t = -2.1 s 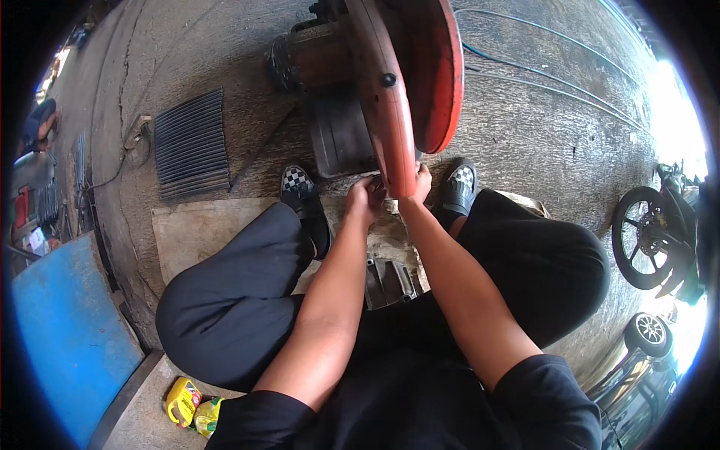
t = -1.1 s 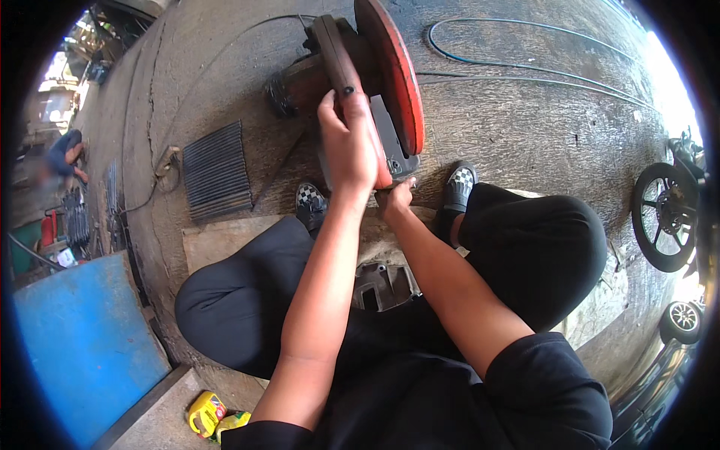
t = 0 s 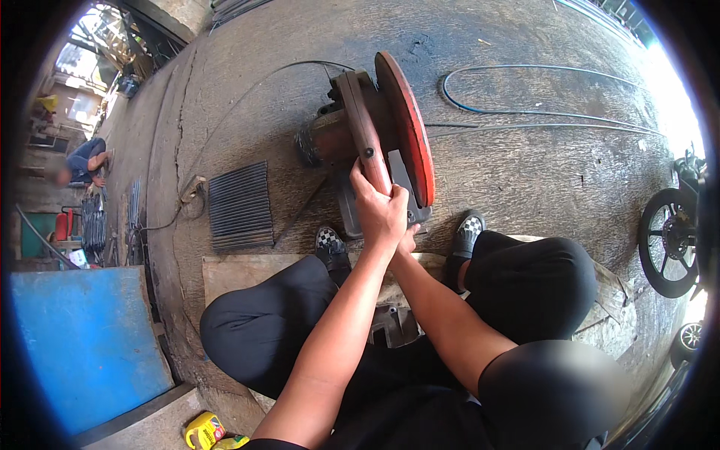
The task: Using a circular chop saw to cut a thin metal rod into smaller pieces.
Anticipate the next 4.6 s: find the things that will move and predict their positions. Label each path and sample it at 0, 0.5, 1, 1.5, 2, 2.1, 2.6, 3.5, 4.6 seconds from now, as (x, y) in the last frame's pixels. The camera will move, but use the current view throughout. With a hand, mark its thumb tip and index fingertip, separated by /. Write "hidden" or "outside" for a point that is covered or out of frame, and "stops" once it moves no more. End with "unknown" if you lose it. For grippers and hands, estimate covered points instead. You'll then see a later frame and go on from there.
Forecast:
red circular chop saw: (369, 137) (367, 137) (370, 134) (371, 124) (367, 112) (368, 109) (367, 122) (370, 133) (370, 133)
metal vise crank handle: (416, 231) (417, 233) (419, 230) (406, 232) (391, 241) (391, 241) (391, 241) hidden hidden
left hand: (395, 186)/(364, 160) (393, 185)/(364, 159) (397, 183)/(367, 161) (393, 151)/(366, 142) (379, 115)/(350, 106) (381, 112)/(349, 106) (387, 147)/(360, 139) (397, 188)/(365, 164) (396, 194)/(366, 169)
right hand: (418, 223)/(397, 235) (417, 224)/(398, 229) (416, 219)/(396, 222) (419, 216)/(410, 221) (419, 70)/(426, 62) (391, 67)/(408, 51) (397, 104)/(413, 78) (407, 136)/(425, 116) (408, 145)/(426, 123)

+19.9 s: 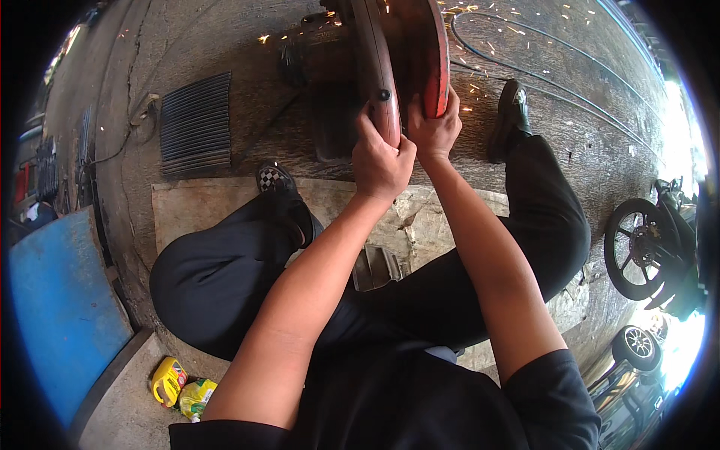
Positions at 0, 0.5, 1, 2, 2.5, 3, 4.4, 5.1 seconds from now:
red circular chop saw: (372, 58) (373, 60) (373, 60) (374, 63) (373, 62) (373, 63) (402, 5) (400, 12)
left hand: (401, 134)/(372, 104) (401, 134)/(373, 103) (401, 135)/(372, 104) (399, 136)/(372, 105) (400, 137)/(372, 107) (400, 137)/(371, 105) outside (380, 32)/outside
right hand: (414, 97)/(442, 81) (414, 99)/(442, 82) (414, 100)/(441, 84) (413, 102)/(441, 85) (412, 103)/(439, 86) (412, 103)/(439, 87) (374, 166)/(386, 160) (396, 155)/(389, 154)

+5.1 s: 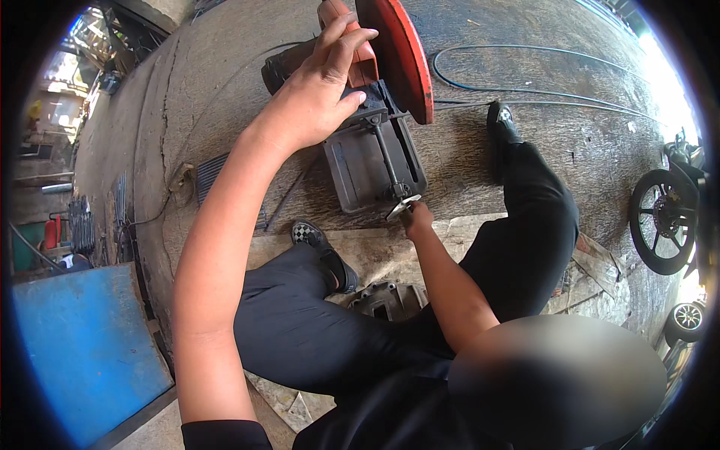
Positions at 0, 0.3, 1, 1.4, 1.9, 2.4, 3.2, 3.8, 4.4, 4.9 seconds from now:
right hand: (412, 199)/(405, 199) (345, 276)/(343, 270) (362, 256)/(368, 254) (404, 209)/(418, 209) (343, 265)/(348, 260) (395, 192)/(416, 199) (390, 222)/(390, 220) (409, 204)/(415, 204) (393, 201)/(413, 203) (367, 234)/(387, 229)

